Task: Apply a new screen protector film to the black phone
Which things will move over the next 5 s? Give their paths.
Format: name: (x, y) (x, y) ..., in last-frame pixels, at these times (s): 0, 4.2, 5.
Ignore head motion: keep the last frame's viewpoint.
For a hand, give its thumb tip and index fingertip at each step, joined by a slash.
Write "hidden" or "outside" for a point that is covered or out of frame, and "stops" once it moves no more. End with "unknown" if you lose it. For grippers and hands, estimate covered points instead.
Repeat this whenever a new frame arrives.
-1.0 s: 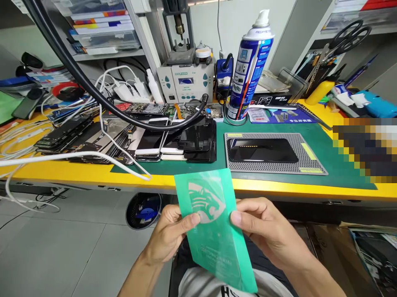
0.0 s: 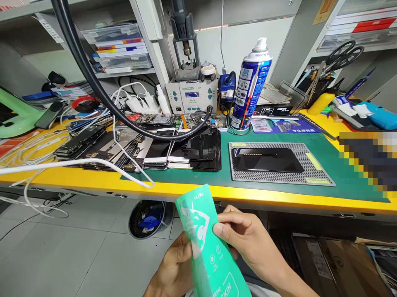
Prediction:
green film packaging sleeve: (208, 246) (140, 127) (140, 127)
clear screen protector film: hidden (286, 206) (285, 156)
right hand: (213, 227)/(207, 230) (370, 253)/(350, 174) (307, 174)/(288, 148)

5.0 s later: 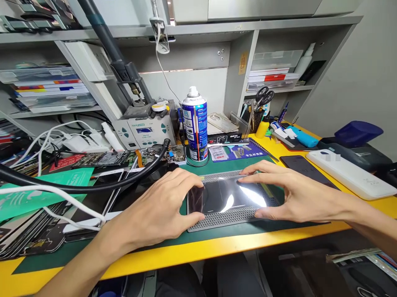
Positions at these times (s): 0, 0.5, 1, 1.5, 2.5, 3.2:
clear screen protector film: (234, 195) (226, 190) (225, 193) (224, 192) stops
left hand: (200, 214)/(203, 189) (201, 211)/(197, 199) (195, 211)/(197, 203) (192, 215)/(203, 189) (192, 212)/(203, 184) (195, 211)/(203, 183)
right hand: (257, 215)/(238, 183) (251, 206)/(238, 192) (250, 205)/(240, 195) (251, 205)/(239, 193) stops

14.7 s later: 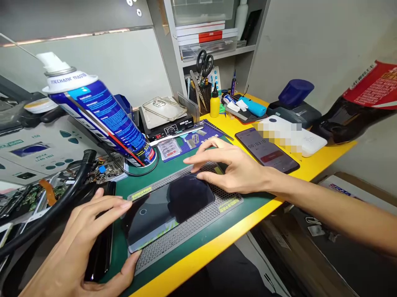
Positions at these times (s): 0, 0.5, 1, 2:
clear screen protector film: (169, 210) (168, 211) (153, 217) (171, 205)

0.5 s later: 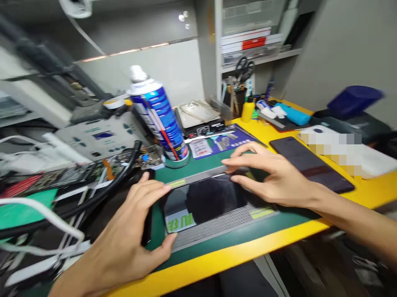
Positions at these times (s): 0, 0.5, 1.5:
clear screen protector film: (205, 203) (194, 205) (204, 199)
left hand: (167, 227)/(173, 188) (164, 235)/(166, 187) (174, 209)/(178, 187)

